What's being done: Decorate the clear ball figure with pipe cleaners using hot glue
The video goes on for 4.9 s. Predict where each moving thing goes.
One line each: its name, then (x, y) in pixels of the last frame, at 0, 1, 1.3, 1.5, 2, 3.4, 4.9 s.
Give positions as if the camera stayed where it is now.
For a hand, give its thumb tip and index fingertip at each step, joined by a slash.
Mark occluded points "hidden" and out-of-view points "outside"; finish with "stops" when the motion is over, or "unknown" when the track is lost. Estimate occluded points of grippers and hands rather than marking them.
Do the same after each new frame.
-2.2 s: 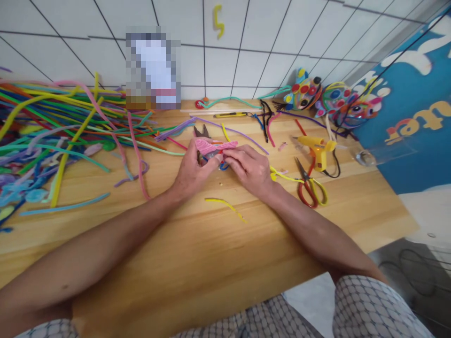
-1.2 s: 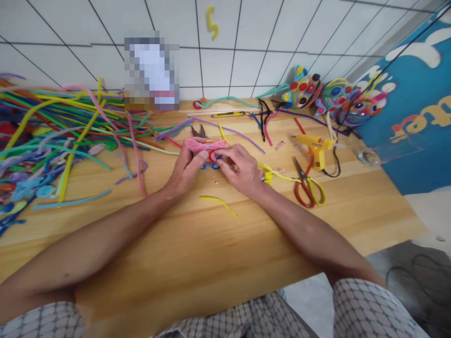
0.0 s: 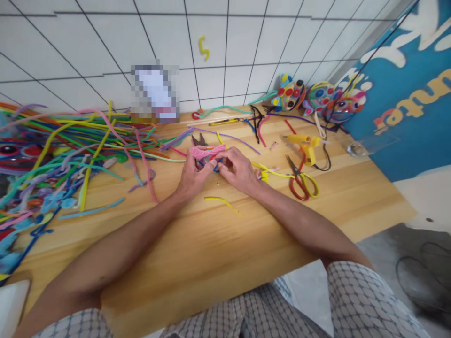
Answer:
left hand: (216, 160)/(208, 149) (209, 151)/(202, 149) (214, 154)/(202, 148) (213, 153)/(204, 149) (215, 156)/(204, 149) (208, 152)/(204, 151) (201, 149)/(199, 147)
right hand: (219, 164)/(215, 160) (218, 163)/(218, 155) (217, 163)/(217, 155) (217, 164)/(217, 155) (218, 163)/(218, 157) (317, 157)/(315, 154) (248, 177)/(241, 178)

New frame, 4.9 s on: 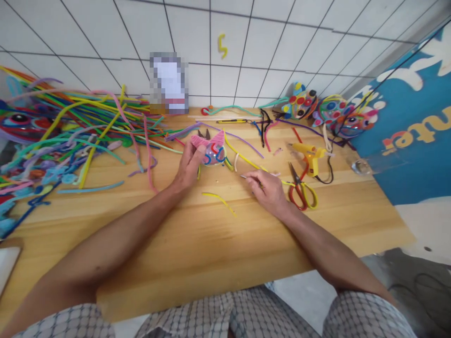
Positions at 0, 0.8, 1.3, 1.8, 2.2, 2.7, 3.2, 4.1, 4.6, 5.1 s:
left hand: (205, 144)/(204, 142) (222, 165)/(204, 135) unknown
right hand: (248, 178)/(241, 179) (257, 171)/(254, 171) (258, 170)/(255, 170) (267, 167)/(260, 167) (259, 166)/(257, 164) (273, 158)/(268, 156) (257, 175)/(254, 177) (304, 179)/(301, 181) (313, 176)/(305, 172) (310, 169)/(305, 169)

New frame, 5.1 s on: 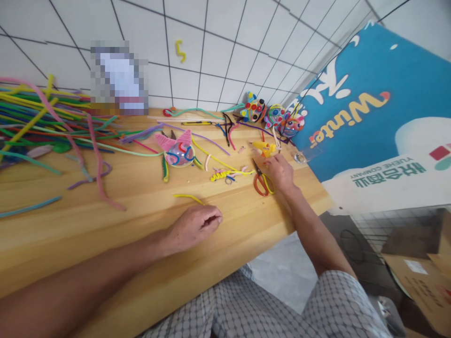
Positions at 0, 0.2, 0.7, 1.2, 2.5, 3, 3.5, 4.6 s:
clear ball figure with pink ears: (178, 151) (178, 151) (178, 151) (178, 151) (178, 151) (182, 157) stops
long red pipe cleaner: (264, 140) (258, 163) (209, 191) (206, 175) (206, 196) (208, 201) (209, 201) (202, 199)
left hand: (216, 219)/(216, 226) (217, 214)/(216, 222) (206, 185)/(200, 197) (196, 176)/(198, 181) (178, 165)/(174, 142) (189, 171)/(174, 149) (180, 163)/(178, 151) (180, 160)/(176, 152)
right hand: (267, 162)/(263, 163) (260, 165)/(256, 166) (206, 194)/(206, 192) (212, 173)/(212, 178) (195, 170)/(200, 173) (200, 170)/(197, 171) (201, 169)/(195, 170) (192, 171)/(184, 167)

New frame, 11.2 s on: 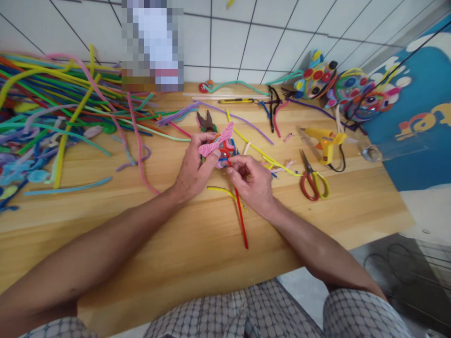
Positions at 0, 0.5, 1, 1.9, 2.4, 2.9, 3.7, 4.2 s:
long red pipe cleaner: (237, 194) (237, 195) (244, 198) (245, 178) (297, 172) (321, 150) (324, 169) (322, 173)
red and yellow scissors: (311, 177) (311, 177) (311, 177) (311, 177) (311, 177) (316, 174) (306, 220) (290, 208)
left hand: (217, 152)/(213, 139) (217, 153)/(214, 139) (221, 161)/(226, 144) (218, 172)/(221, 174) (246, 165)/(245, 172) (268, 150)/(262, 154) (276, 172)/(278, 177) (271, 176)/(275, 179)
right hand: (230, 168)/(226, 163) (230, 168)/(225, 163) (235, 170)/(227, 166) (252, 177)/(245, 165) (314, 174)/(315, 168) (315, 184)/(312, 176) (286, 227)/(275, 197) (267, 204)/(266, 179)

